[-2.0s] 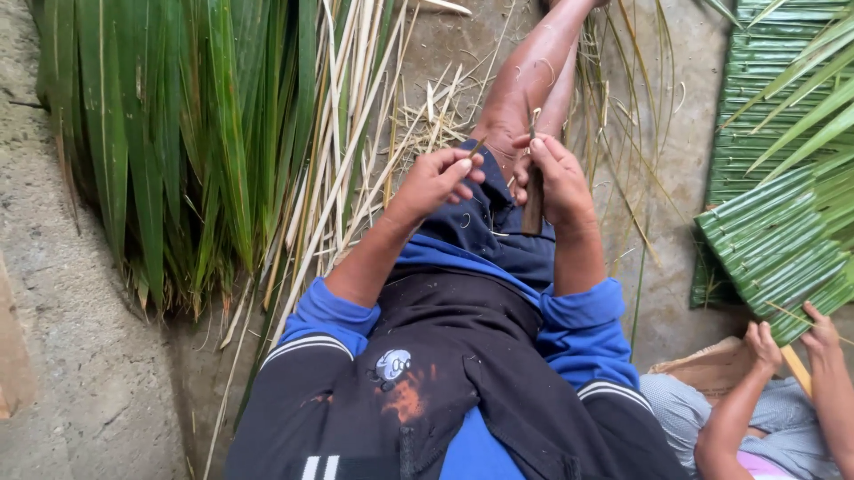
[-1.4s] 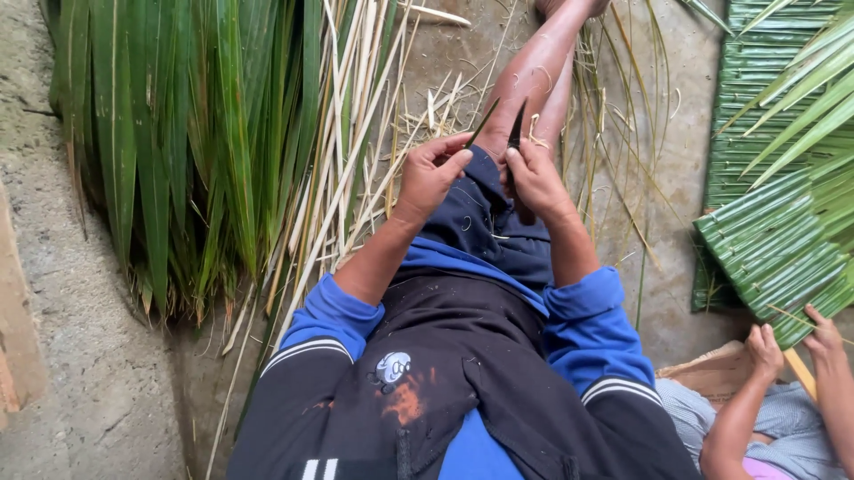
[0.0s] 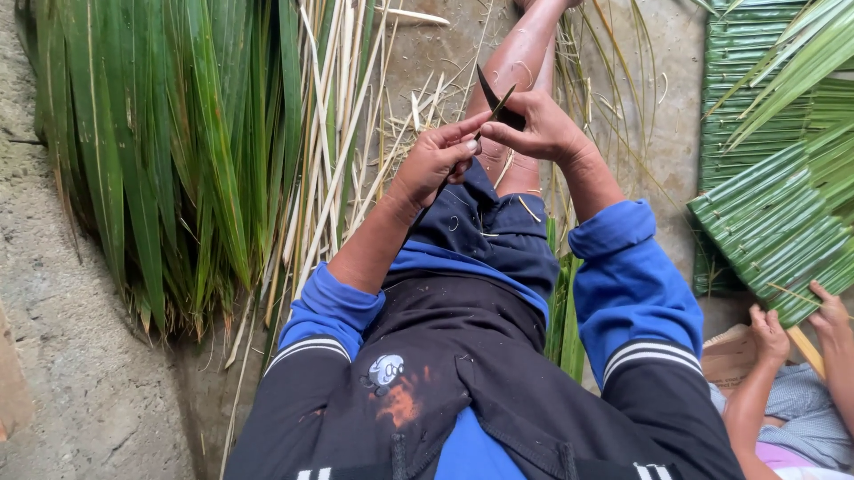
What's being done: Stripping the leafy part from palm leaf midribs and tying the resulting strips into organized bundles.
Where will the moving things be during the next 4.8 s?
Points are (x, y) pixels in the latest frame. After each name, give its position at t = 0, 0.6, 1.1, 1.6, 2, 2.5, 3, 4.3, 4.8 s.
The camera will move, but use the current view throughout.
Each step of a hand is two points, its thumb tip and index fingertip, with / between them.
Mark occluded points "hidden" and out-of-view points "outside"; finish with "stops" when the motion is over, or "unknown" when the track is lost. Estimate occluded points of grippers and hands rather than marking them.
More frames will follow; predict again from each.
small knife with wooden handle: (510, 119) (510, 122) (508, 124) (506, 127) (507, 130) (508, 139) (509, 143) (503, 144) (502, 147)
thin green palm midrib strip: (475, 137) (476, 142) (476, 145) (477, 145) (477, 147) (477, 153) (477, 157) (473, 157) (471, 161)
left hand: (474, 146)/(483, 116) (477, 150)/(485, 120) (474, 155)/(485, 125) (473, 157)/(483, 128) (473, 158)/(484, 131) (470, 165)/(483, 137) (473, 169)/(485, 141) (477, 168)/(481, 140) (471, 174)/(479, 147)
right hand: (482, 131)/(501, 131) (487, 138)/(494, 133) (485, 140)/(501, 141) (481, 142)/(496, 147) (478, 145)/(499, 151) (483, 154)/(503, 151) (485, 159)/(504, 155) (476, 154)/(510, 161) (475, 161)/(501, 163)

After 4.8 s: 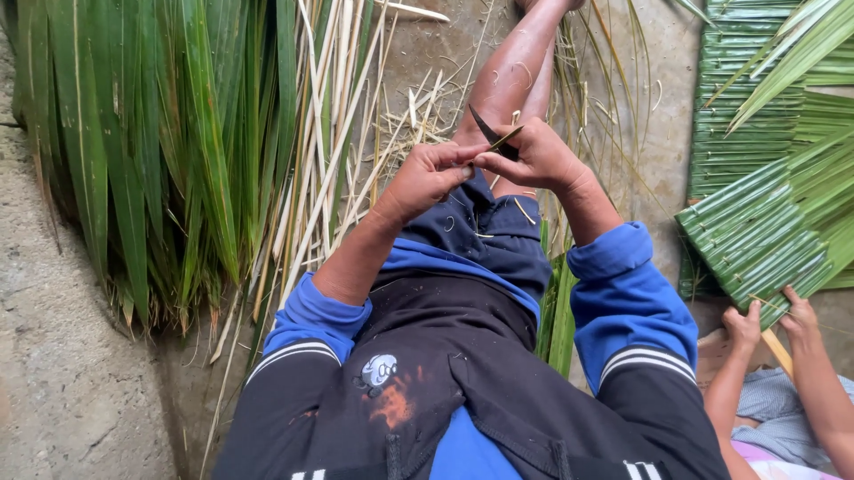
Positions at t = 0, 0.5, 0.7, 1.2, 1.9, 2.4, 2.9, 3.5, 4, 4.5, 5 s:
small knife with wooden handle: (506, 148) (501, 150) (500, 150) (505, 152) (470, 213) (470, 213) (470, 213) (474, 210) (518, 165) (492, 135) (494, 138)
thin green palm midrib strip: (472, 161) (469, 162) (469, 160) (453, 150) (462, 130) (456, 157) (453, 157) (459, 132) (456, 122) (457, 128) (462, 134)
left hand: (472, 175)/(481, 148) (472, 174)/(480, 144) (474, 173)/(481, 145) (456, 141)/(463, 118) (464, 129)/(475, 99) (465, 147)/(482, 112) (468, 144)/(487, 123) (471, 131)/(470, 113) (462, 120)/(465, 113) (462, 125)/(467, 119) (467, 132)/(474, 124)
right hand: (477, 161)/(502, 164) (474, 159)/(502, 163) (475, 159)/(509, 165) (476, 171)/(504, 163) (481, 173)/(480, 150) (503, 104)/(507, 89) (508, 114)/(522, 101) (460, 218)/(470, 197) (514, 156)/(512, 151) (498, 141)/(495, 126) (501, 144)/(499, 134)

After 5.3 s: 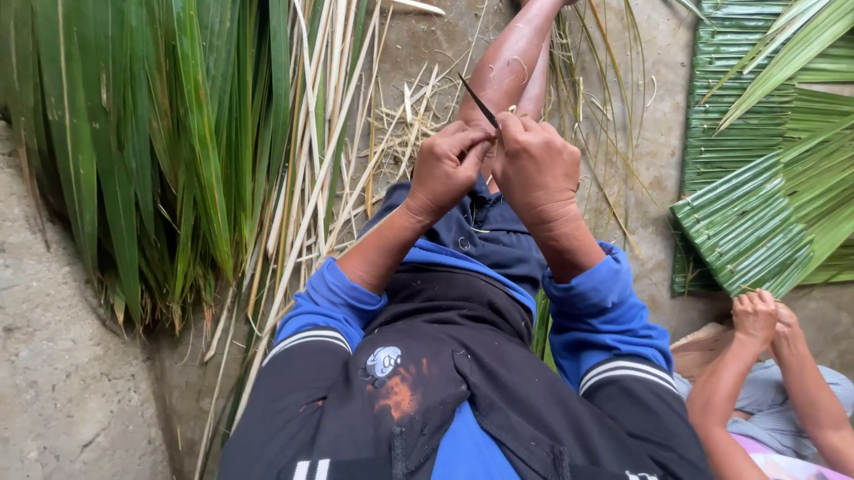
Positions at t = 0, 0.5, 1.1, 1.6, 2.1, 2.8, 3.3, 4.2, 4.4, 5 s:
small knife with wooden handle: (498, 128) (496, 127) (493, 134) (499, 135) (492, 183) (475, 209) stops
thin green palm midrib strip: (471, 144) (470, 129) (472, 132) (475, 133) (465, 114) (459, 149) (465, 162) (461, 166) (463, 171) (454, 166)
left hand: (488, 143)/(494, 141) (476, 131)/(481, 124) (479, 142)/(484, 137) (475, 133)/(478, 127) (463, 116)/(465, 113) (472, 117)/(488, 103) (483, 127)/(497, 114) (480, 123)/(492, 112) (498, 111)/(498, 127) (488, 72)/(474, 121)
right hand: (500, 133)/(503, 129) (504, 144)/(501, 109) (507, 151)/(501, 116) (509, 152)/(504, 113) (500, 188)/(490, 154) (483, 157)/(483, 138) (520, 109)/(521, 97) (516, 130)/(516, 121) (512, 135)/(513, 127) (505, 141)/(506, 131)

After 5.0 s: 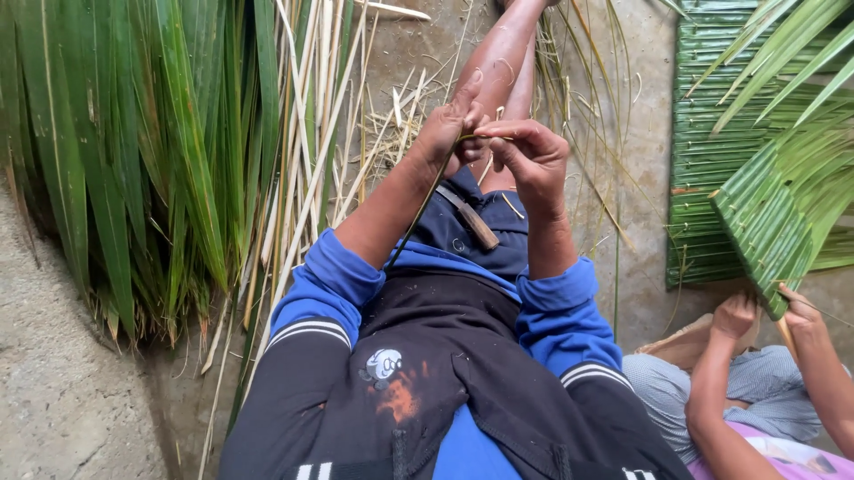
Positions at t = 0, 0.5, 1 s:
left hand: (472, 76)/(461, 124) (441, 56)/(441, 104) (429, 45)/(432, 94)
right hand: (492, 144)/(492, 134) (509, 135)/(509, 128) (449, 165)/(450, 154)

